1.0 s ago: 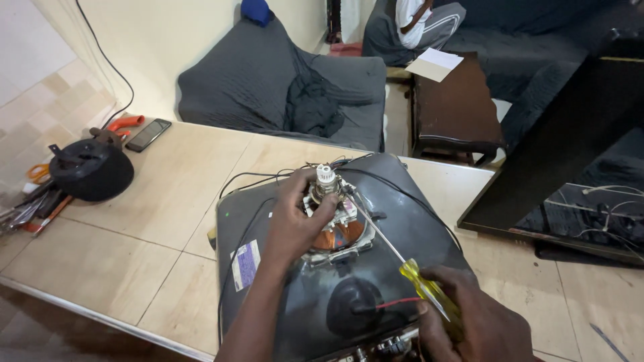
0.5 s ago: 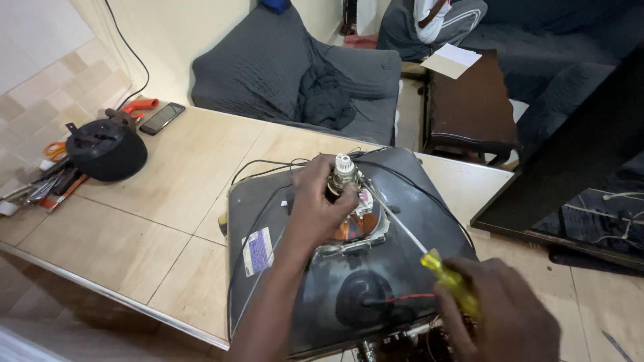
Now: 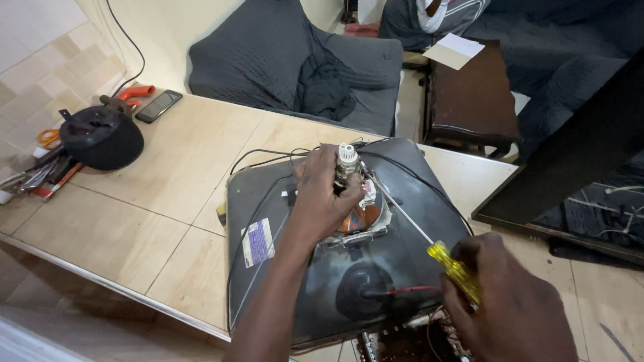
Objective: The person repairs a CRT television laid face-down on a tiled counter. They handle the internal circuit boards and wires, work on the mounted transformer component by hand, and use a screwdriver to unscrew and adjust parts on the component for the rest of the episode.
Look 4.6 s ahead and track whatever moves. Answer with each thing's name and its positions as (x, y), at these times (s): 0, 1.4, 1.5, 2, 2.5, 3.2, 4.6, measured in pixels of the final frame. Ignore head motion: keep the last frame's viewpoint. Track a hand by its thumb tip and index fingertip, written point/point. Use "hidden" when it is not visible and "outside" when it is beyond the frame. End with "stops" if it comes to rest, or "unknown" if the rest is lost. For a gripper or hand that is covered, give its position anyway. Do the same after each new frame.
yellow-handled screwdriver: (435, 248) (483, 252) (489, 250) (453, 248) (434, 251) (436, 254) (403, 265)
right hand: (445, 285)/(471, 258) (494, 278)/(509, 240) (499, 284)/(515, 244) (476, 293)/(479, 257) (455, 289)/(459, 261) (456, 292)/(456, 266) (430, 284)/(383, 273)

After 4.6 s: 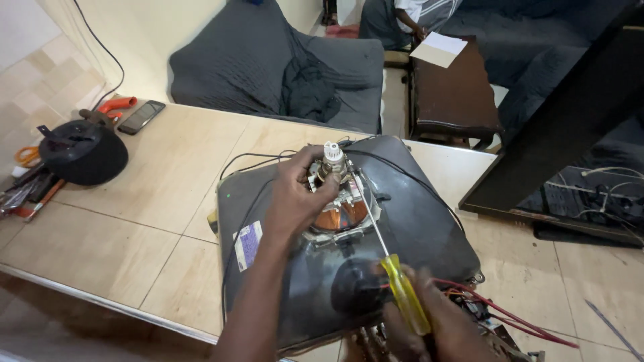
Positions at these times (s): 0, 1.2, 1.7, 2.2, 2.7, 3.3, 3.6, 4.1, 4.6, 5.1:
yellow-handled screwdriver: (389, 260) (397, 263) (415, 250) (395, 261) (385, 266) (387, 262) (399, 270) (479, 258) (425, 263) (413, 259)
right hand: (417, 277)/(371, 270) (416, 274)/(398, 257) (422, 276)/(424, 242) (393, 285)/(402, 262) (402, 270)/(387, 261) (403, 259)/(375, 240) (404, 280)/(393, 251) (459, 299)/(463, 253) (431, 294)/(435, 246) (422, 290)/(417, 251)

